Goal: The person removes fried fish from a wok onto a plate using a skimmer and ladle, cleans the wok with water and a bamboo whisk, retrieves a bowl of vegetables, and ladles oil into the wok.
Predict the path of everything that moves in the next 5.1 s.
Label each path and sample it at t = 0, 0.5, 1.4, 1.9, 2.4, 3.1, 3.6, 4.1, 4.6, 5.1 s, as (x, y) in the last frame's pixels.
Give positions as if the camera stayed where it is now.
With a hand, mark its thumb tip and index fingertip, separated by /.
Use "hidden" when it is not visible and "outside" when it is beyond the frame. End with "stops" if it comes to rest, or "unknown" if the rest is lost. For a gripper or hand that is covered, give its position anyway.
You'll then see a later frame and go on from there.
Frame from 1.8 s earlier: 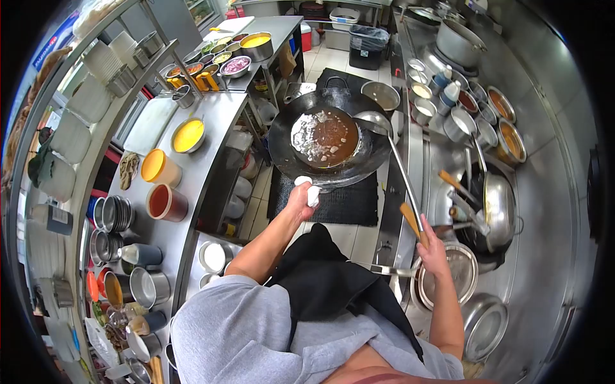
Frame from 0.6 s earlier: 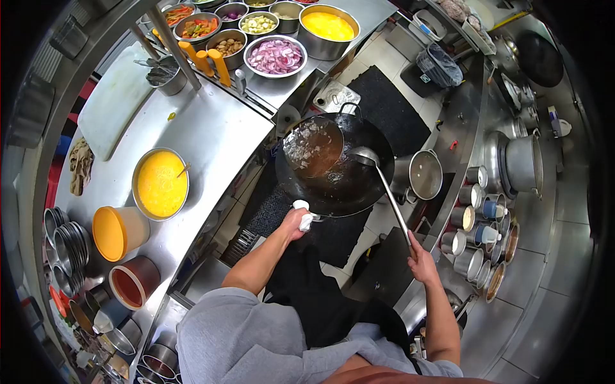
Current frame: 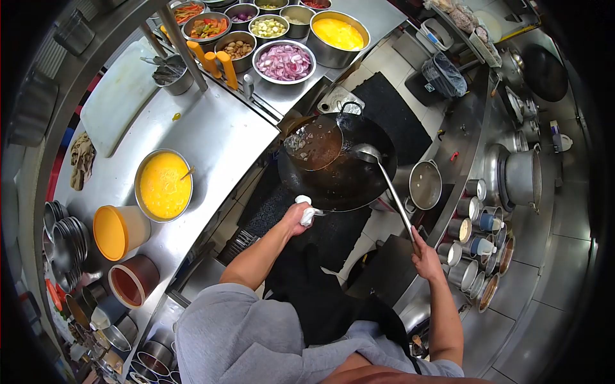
black wok: (337, 162) (340, 156) (345, 144) (360, 176) (467, 309) outside outside outside stops
steel ladle with wooden handle: (390, 187) (405, 178) (425, 167) (412, 236) (433, 373) outside outside outside outside outside
white cloth: (307, 209) (308, 203) (311, 196) (311, 215) (407, 318) outside outside outside outside outside
left hand: (312, 207)/(310, 207) (313, 196)/(317, 202) (315, 187)/(321, 201) (317, 216)/(318, 213) (414, 310)/(411, 307) outside outside outside outside outside
right hand: (416, 257)/(416, 226) (444, 247)/(437, 211) (477, 233)/(461, 200) (402, 302)/(416, 276) outside outside outside outside outside outside

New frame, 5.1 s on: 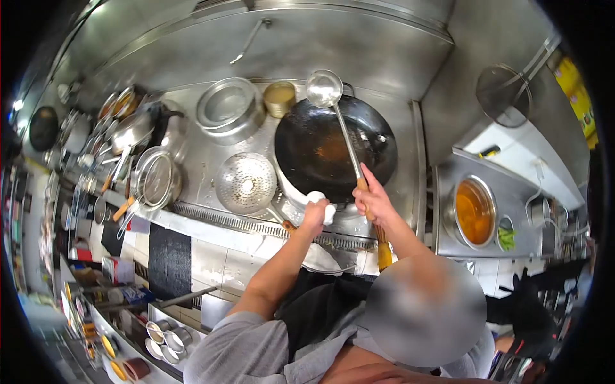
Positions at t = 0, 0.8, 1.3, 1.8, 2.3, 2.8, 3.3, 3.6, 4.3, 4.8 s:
steel ladle with wooden handle: (344, 132) (221, 118) (320, 115) (419, 194) (381, 171) (223, 113) (217, 99) (296, 109) (391, 175) (289, 127)
white cloth: (322, 204) (243, 251) (244, 235) (256, 244) (273, 251) stops
perforated steel skimmer: (246, 183) (246, 183) (246, 183) (246, 183) (247, 184) (226, 191) (248, 176) (306, 141) (342, 142) (241, 107)
left hand: (326, 199)/(328, 200) (251, 265)/(244, 248) (246, 242)/(241, 232) (267, 253)/(258, 242) (289, 219)/(290, 221) (228, 258)/(226, 256) (230, 256)/(229, 250) (294, 199)/(290, 205) (332, 190)/(329, 188) (257, 186)/(232, 167)
right hand: (356, 194)/(363, 166) (220, 114)/(224, 115) (346, 118)/(346, 121) (448, 231)/(442, 206) (408, 234)/(404, 206) (222, 139)/(227, 123) (233, 103)/(231, 105) (319, 114)/(319, 119) (383, 232)/(395, 200) (293, 175)/(310, 141)

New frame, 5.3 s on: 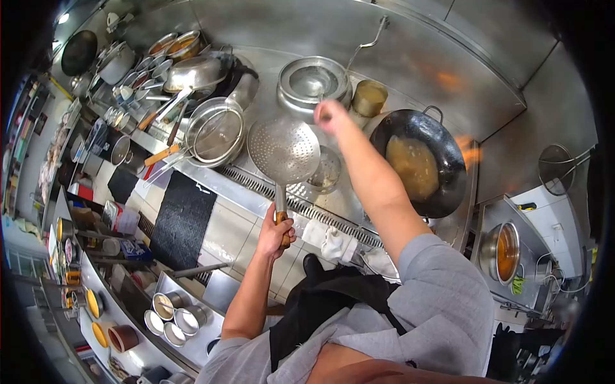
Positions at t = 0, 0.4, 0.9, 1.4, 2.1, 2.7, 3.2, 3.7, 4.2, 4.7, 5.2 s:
steel ladle with wooden handle: (320, 96) (368, 92) (491, 199) (518, 240) (477, 227) stops
white cloth: (332, 242) (332, 242) (332, 242) (332, 242) (332, 240) (372, 228) (391, 199) (380, 181) (328, 209) (377, 172) (380, 176)
perforated steel skimmer: (283, 149) (336, 142) (421, 134) (408, 126) (328, 158) stops
bamboo whisk: (432, 261) (432, 261) (432, 261) (432, 261) (431, 255) (415, 174) (397, 141) (408, 153) (404, 184) (408, 185) (410, 170)
left hand: (292, 222)/(281, 201) (332, 218)/(329, 197) (426, 183)/(422, 178) (391, 199)/(389, 169) (332, 241)/(322, 218) (376, 213)/(381, 220) (401, 199)/(400, 199) (390, 186)/(374, 176) (337, 201)/(337, 200) (388, 178)/(371, 166) (392, 179)/(373, 169)
right hand: (317, 104)/(322, 105) (386, 100)/(380, 102) (481, 211)/(478, 196) (459, 273)/(478, 254) (425, 271)/(438, 261) (422, 183)/(423, 174) (403, 154)/(407, 146) (411, 152)/(413, 147) (418, 197)/(415, 185) (418, 196)/(418, 188) (414, 179)/(417, 178)

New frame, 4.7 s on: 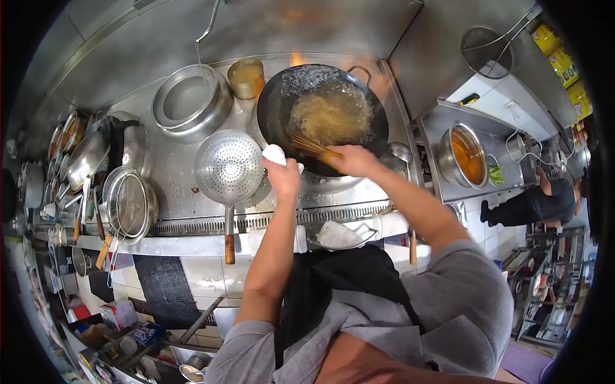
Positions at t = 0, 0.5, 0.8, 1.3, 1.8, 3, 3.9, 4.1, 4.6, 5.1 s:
bamboo whisk: (317, 151) (312, 134) (365, 134) (310, 134) (322, 87) (292, 133) (328, 108) (332, 143) (310, 118) (357, 93)
left hand: (289, 158)/(266, 157) (293, 159)/(270, 158) (293, 159)/(272, 158) (294, 155)/(276, 154) (290, 163)/(273, 158) (295, 160)/(276, 158) (294, 162)/(286, 159) (288, 159)/(279, 156) stops
right hand: (332, 158)/(330, 148) (320, 142)/(325, 137) (384, 142)/(385, 135) (319, 145)/(320, 135) (331, 109)/(335, 97) (303, 145)/(304, 138) (333, 118)/(338, 117) (342, 152)/(342, 143) (322, 133)/(328, 128) (370, 115)/(370, 104)

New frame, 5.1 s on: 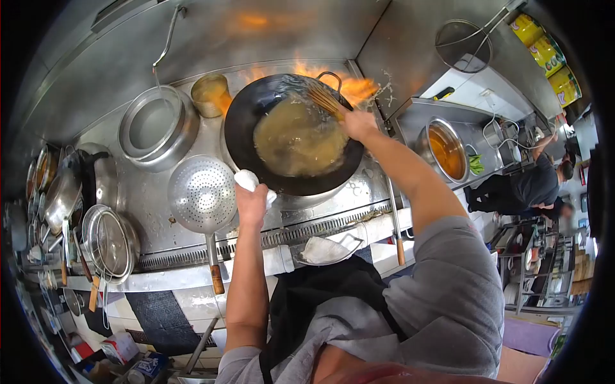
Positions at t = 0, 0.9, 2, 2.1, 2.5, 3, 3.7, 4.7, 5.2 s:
black wok: (294, 134) (292, 135) (294, 136) (296, 133) (310, 123) (340, 128) (299, 133) stops
steel ladle with wooden handle: (393, 202) (393, 202) (393, 202) (393, 202) (393, 202) (393, 202) (393, 194) (161, 125) (170, 131)
white cloth: (251, 183) (253, 182) (264, 192) (268, 187) (302, 162) (323, 221) (302, 201) (209, 320) (223, 295)
bamboo whisk: (329, 103) (340, 135) (408, 171) (408, 171) (399, 166) (387, 169) (374, 215) stops
left hand: (264, 187)/(256, 180) (265, 184)/(263, 186) (278, 196)/(261, 184) (283, 194)/(266, 180) (319, 170)/(292, 159) (331, 226)/(312, 204) (308, 191)/(306, 194) (206, 318)/(207, 309) (215, 294)/(217, 284)
right hand: (344, 124)/(343, 112) (346, 138)/(345, 132) (415, 183)/(410, 175) (414, 183)/(410, 174) (404, 175)/(398, 167) (389, 178)/(382, 173) (397, 231)/(405, 219) (176, 164)/(173, 139) (177, 134)/(178, 139)

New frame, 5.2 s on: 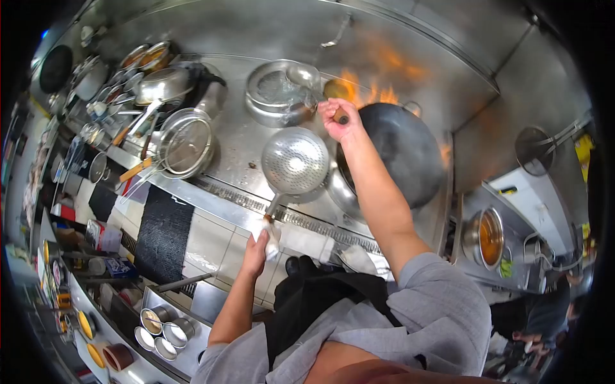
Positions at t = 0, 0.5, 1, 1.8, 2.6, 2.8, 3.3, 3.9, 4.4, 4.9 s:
steel ladle with wooden handle: (318, 95) (435, 160) (443, 213) (283, 95) (451, 172) (454, 185) (445, 185) (445, 254) (434, 248) (434, 248)
white cloth: (267, 237) (378, 205) (316, 222) (236, 267) (335, 236) (360, 245) (382, 235) (349, 167) (347, 168) (349, 172)
bamboo whisk: (413, 256) (413, 256) (413, 256) (413, 256) (413, 256) (413, 256) (413, 256) (413, 256) (418, 252) (381, 135)
left hand: (264, 230)/(268, 226) (382, 198)/(385, 208) (321, 215)/(322, 215) (237, 261)/(240, 258) (342, 235)/(339, 228) (367, 241)/(365, 238) (381, 220)/(384, 226) (357, 162)/(353, 167) (352, 172)/(344, 165) (356, 178)/(343, 169)
right hand: (330, 98)/(327, 102) (440, 167)/(438, 169) (442, 277)/(449, 254) (284, 92)/(287, 94) (451, 180)/(452, 181) (443, 222)/(447, 204) (415, 225)/(426, 201) (411, 297)/(426, 281) (413, 263)/(420, 252) (387, 147)/(390, 143)

